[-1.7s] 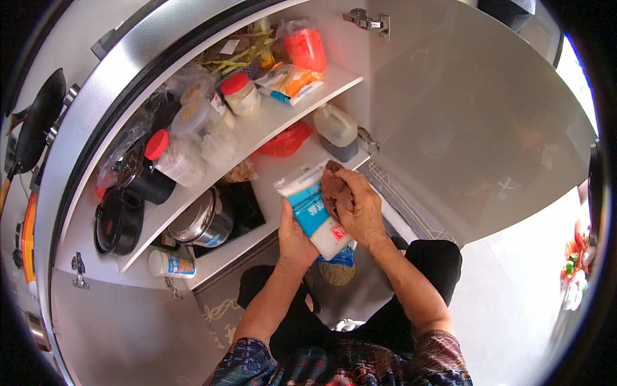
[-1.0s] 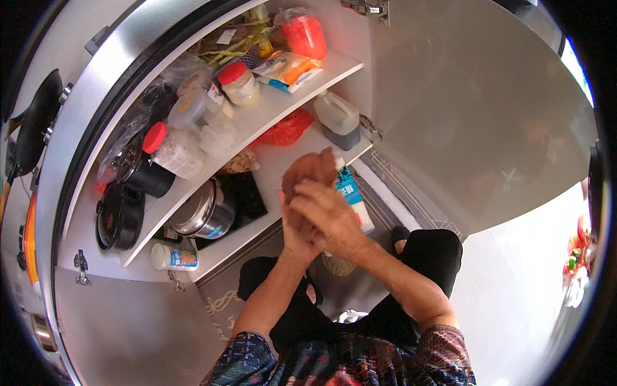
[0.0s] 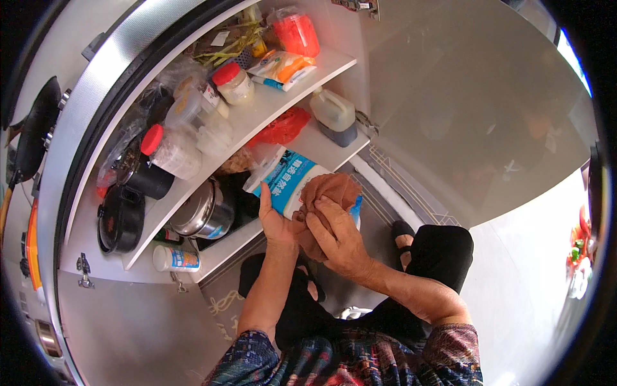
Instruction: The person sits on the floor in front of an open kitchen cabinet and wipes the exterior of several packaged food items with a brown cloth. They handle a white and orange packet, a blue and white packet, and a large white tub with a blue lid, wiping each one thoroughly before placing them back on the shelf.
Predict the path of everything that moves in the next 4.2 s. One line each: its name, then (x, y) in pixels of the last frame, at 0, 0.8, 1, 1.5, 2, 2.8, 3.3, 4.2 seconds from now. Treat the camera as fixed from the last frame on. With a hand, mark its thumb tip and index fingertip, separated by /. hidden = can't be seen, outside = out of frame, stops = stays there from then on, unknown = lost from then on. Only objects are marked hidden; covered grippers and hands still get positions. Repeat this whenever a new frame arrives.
white and teal salt packet: (294, 185) (333, 225) (321, 206) (304, 195) (319, 203) (289, 193) (337, 196) (309, 212)
brown cloth: (326, 201) (320, 180) (340, 174) (355, 200) (350, 192) (311, 191) (300, 191) (322, 173)
left hand: (264, 182)/(285, 169) (290, 195)/(324, 182) (288, 190)/(317, 178) (264, 186)/(292, 173) (287, 182)/(311, 177) (276, 183)/(306, 163) (293, 196)/(318, 177) (283, 184)/(308, 168)
right hand: (319, 234)/(314, 212) (318, 202)/(310, 178) (342, 175)/(342, 157) (359, 197)/(351, 185) (337, 204)/(340, 176) (313, 205)/(311, 180) (302, 217)/(290, 187) (323, 183)/(323, 156)

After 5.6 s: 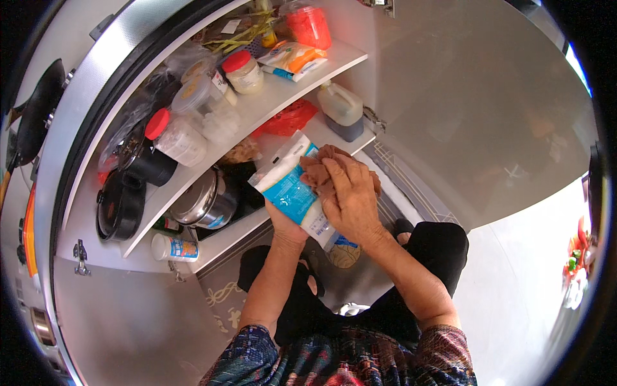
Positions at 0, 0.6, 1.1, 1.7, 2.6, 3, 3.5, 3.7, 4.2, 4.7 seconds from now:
white and teal salt packet: (297, 192) (300, 194) (298, 196) (290, 187) (294, 187) (295, 188) (298, 190) (288, 187) stops
brown cloth: (326, 170) (332, 186) (329, 183) (329, 215) (316, 212) (347, 199) (318, 221) (338, 200) (326, 223) (343, 193)
left hand: (262, 176)/(295, 156) (268, 173)/(310, 152) (266, 176)/(299, 156) (258, 175)/(294, 154) (263, 179)/(297, 166) (246, 178)/(290, 151) (252, 180)/(288, 157) (242, 181)/(273, 155) stops
right hand: (326, 191)/(329, 161) (340, 202)/(340, 174) (335, 189)/(334, 168) (324, 246)/(316, 217) (317, 249)/(294, 227) (350, 203)/(348, 178) (327, 232)/(318, 208) (341, 207)/(341, 185) (333, 228)/(327, 215) (351, 196)/(348, 185)

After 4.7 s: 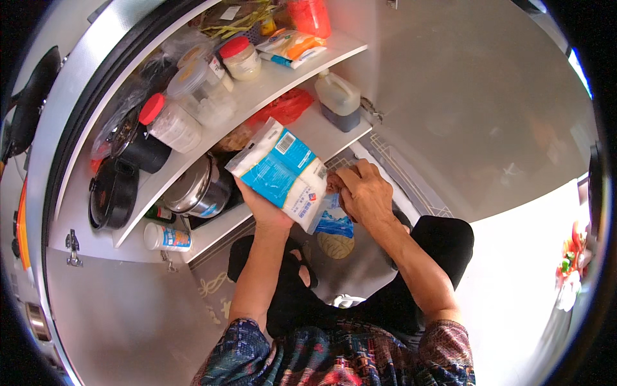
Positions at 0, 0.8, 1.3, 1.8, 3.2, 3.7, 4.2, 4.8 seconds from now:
white and teal salt packet: (281, 175) (308, 207) (319, 199) (330, 179) (323, 202) (304, 181) (289, 173) (311, 178)
brown cloth: (338, 181) (318, 169) (357, 175) (366, 166) (329, 139) (318, 154) (331, 179) (350, 154)
left hand: (232, 168)/(267, 141) (288, 172)/(320, 160) (273, 170)/(317, 160) (278, 168)/(292, 158) (292, 171)/(331, 161) (275, 162)/(310, 144) (263, 160)/(287, 143) (269, 161)/(307, 142)
right hand: (347, 185)/(343, 173) (306, 194)/(297, 177) (336, 169)/(339, 157) (347, 165)/(357, 158) (320, 157)/(331, 124) (323, 179)/(316, 154) (330, 202)/(330, 174) (343, 169)/(351, 143)

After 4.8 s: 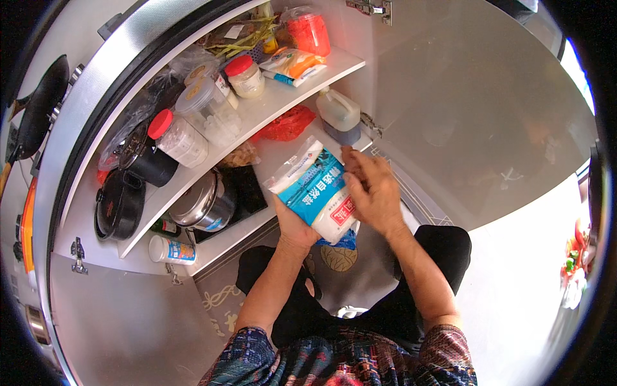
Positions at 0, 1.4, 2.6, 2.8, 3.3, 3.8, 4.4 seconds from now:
white and teal salt packet: (315, 191) (326, 147) (304, 60) (285, 57) (292, 61) stops
brown cloth: (352, 169) (388, 183) (384, 179) (388, 180) (413, 175) (418, 174) (412, 176)
bright blue salt packet: (340, 237) (340, 237) (340, 237) (340, 237) (340, 237) (354, 212) (350, 213)
left hand: (275, 176)/(311, 158) (322, 156)/(317, 144) (296, 64)/(271, 52) (311, 72)/(300, 51) (337, 178)/(319, 158) (338, 223)/(315, 212) (335, 225)/(323, 221)
right hand: (345, 183)/(352, 158) (386, 166)/(380, 160) (387, 170)/(381, 163) (392, 167)/(385, 161) (423, 154)/(412, 145) (426, 155)/(416, 147) (418, 158)/(410, 148)

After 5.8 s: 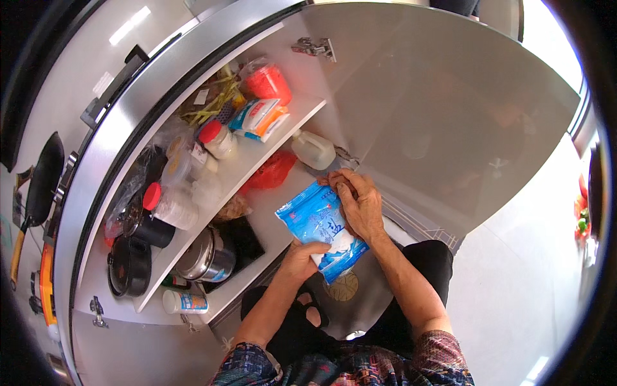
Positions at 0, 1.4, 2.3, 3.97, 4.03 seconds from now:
brown cloth: (337, 183) (310, 193) (309, 208) (321, 211) (316, 211)
bright blue salt packet: (322, 230) (304, 238) (287, 226) (278, 221) (274, 222)
left hand: (328, 248)/(326, 216) (308, 240)/(315, 220) (282, 222)/(293, 207) (246, 219)/(273, 198) (244, 221)/(273, 199)
right hand: (340, 188)/(339, 175) (312, 207)/(307, 192) (323, 221)/(315, 202) (326, 223)/(321, 205) (322, 229)/(314, 211)

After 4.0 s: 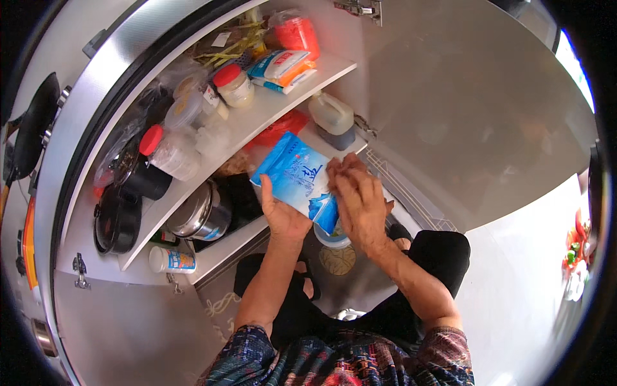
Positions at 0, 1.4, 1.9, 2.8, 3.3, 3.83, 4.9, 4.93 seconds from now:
brown cloth: (341, 176) (369, 221) (365, 225) (342, 184) (352, 201) (350, 203) (339, 172) (335, 171)
bright blue salt packet: (299, 180) (308, 191) (322, 187) (323, 198) (325, 202) (324, 204) (317, 204) (315, 200)
left hand: (258, 175)/(292, 155) (272, 179)/(296, 167) (309, 177)/(315, 173) (291, 179)/(329, 164) (291, 182)/(326, 170) (298, 185)/(328, 174) (290, 180)/(319, 166) (286, 180)/(317, 165)
right hand: (344, 196)/(340, 175) (351, 209)/(354, 202) (345, 214)/(345, 199) (331, 208)/(334, 174) (343, 167)/(350, 146) (340, 169)/(341, 151) (338, 190)/(336, 159) (335, 197)/(330, 167)

